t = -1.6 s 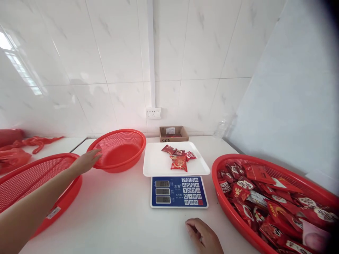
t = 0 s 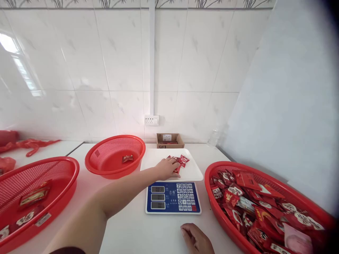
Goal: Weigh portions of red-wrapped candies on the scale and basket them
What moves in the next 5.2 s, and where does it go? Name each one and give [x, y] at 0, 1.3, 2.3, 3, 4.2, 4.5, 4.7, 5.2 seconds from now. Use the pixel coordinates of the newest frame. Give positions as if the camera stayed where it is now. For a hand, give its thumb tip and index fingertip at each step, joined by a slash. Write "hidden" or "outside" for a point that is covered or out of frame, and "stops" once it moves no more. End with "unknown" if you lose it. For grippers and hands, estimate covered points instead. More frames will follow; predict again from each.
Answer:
red and orange candy packet: [175, 168] [127, 160] stops
bunch of small red candies: [182, 160] [184, 159] [124, 153] stops
left hand: [181, 177]/[180, 166] [179, 156]/[181, 154] [129, 164]/[129, 159] [160, 211]/[165, 206] [162, 227]/[169, 225] [163, 227]/[168, 228] [164, 226]/[169, 226] [163, 221]/[166, 221]
right hand: [182, 228]/[180, 233] [182, 228]/[180, 232] [220, 216]/[210, 206] [246, 209]/[240, 194] [180, 152]/[183, 148] [215, 177]/[212, 172] [223, 201]/[224, 204] [214, 198]/[210, 178]

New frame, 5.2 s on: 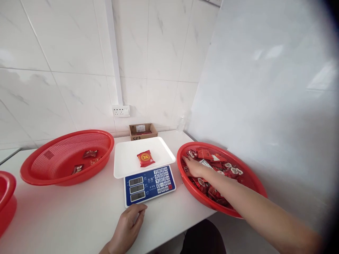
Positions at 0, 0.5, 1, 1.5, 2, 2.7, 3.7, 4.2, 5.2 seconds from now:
handful of red-wrapped candies: hidden hidden hidden hidden [198, 169] [160, 155] [152, 153] [154, 154] [156, 157]
right hand: [184, 176]/[181, 160] [189, 172]/[187, 171] [185, 177]/[184, 173] [205, 184]/[193, 174] [198, 174]/[193, 168] [165, 151]/[163, 151] [153, 149]/[151, 141] [160, 153]/[155, 145] [159, 155]/[155, 151]

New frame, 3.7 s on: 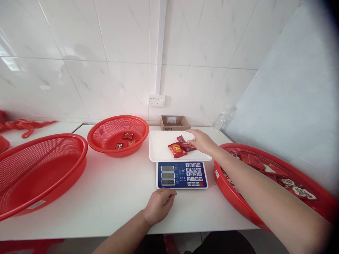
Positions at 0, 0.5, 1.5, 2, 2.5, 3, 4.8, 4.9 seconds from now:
small red plastic basket: [118, 135] [118, 135] [118, 135] [118, 135] [118, 135] [118, 135] [70, 137] [87, 134]
handful of red-wrapped candies: [187, 144] [188, 146] [190, 149] [190, 148] [185, 145] [191, 150] stops
dark red candy packet: hidden hidden hidden hidden [186, 143] [201, 137] hidden hidden
left hand: [172, 196]/[178, 195] [172, 196]/[178, 196] [172, 196]/[178, 195] [172, 196]/[178, 196] [172, 195]/[177, 195] [172, 196]/[178, 196] [84, 151]/[90, 144] [83, 151]/[95, 143]
right hand: [189, 140]/[186, 131] [196, 146]/[191, 136] [194, 148]/[190, 143] [190, 152]/[187, 140] [184, 141]/[180, 141] [200, 135]/[200, 141] [206, 201]/[201, 196] [206, 201]/[201, 196]

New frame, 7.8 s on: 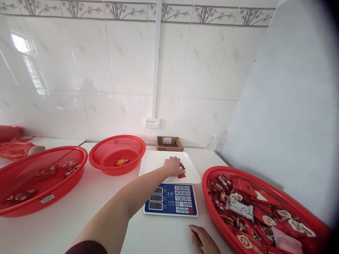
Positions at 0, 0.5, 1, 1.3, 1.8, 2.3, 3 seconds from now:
handful of red-wrapped candies: [181, 169] [152, 144] [123, 149] stops
long white candy packet: [240, 208] [240, 208] [240, 208] [240, 208] [240, 208] [235, 201] [229, 200]
left hand: [186, 172]/[180, 164] [154, 149]/[153, 143] [133, 162]/[134, 156] [136, 176]/[132, 165] [158, 219]/[162, 216] [159, 215]/[160, 215] [157, 215]/[159, 215]

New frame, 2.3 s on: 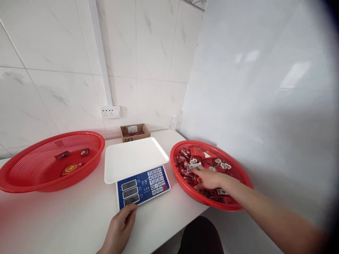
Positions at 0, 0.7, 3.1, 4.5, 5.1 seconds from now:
long white candy packet: [194, 167] [190, 167] [136, 160] stops
red packet with white label: hidden [196, 166] [149, 150] stops
handful of red candy packets: hidden hidden [198, 172] [200, 177] [157, 158]
right hand: [197, 188]/[189, 172] [196, 169]/[190, 158] [200, 173]/[196, 171] [202, 181]/[199, 181] [152, 154]/[152, 154]

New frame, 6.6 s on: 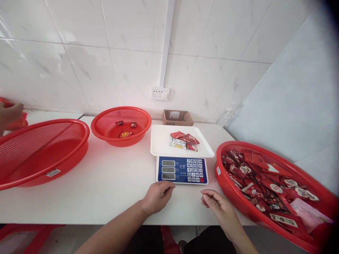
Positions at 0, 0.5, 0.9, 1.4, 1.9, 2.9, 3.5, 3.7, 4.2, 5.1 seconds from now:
small red, white and gold candy: [192, 147] [192, 147] [192, 147] [192, 147] [190, 149] [194, 145] [199, 213] [199, 214] [197, 208] [193, 206]
left hand: [170, 189]/[176, 189] [175, 187]/[179, 188] [198, 154]/[195, 142] [197, 145]/[193, 138] [187, 151]/[192, 144] [195, 147]/[195, 144] [202, 220]/[205, 214] [205, 224]/[203, 212] [208, 213]/[204, 214] [201, 215]/[198, 212]
right hand: [204, 194]/[201, 194] [204, 196]/[200, 196] [205, 199]/[201, 199] [206, 200]/[200, 198] [204, 200]/[199, 198] [205, 199]/[200, 198] [206, 206]/[200, 213] [204, 208]/[203, 221] [217, 207]/[222, 223] [248, 179]/[248, 183]

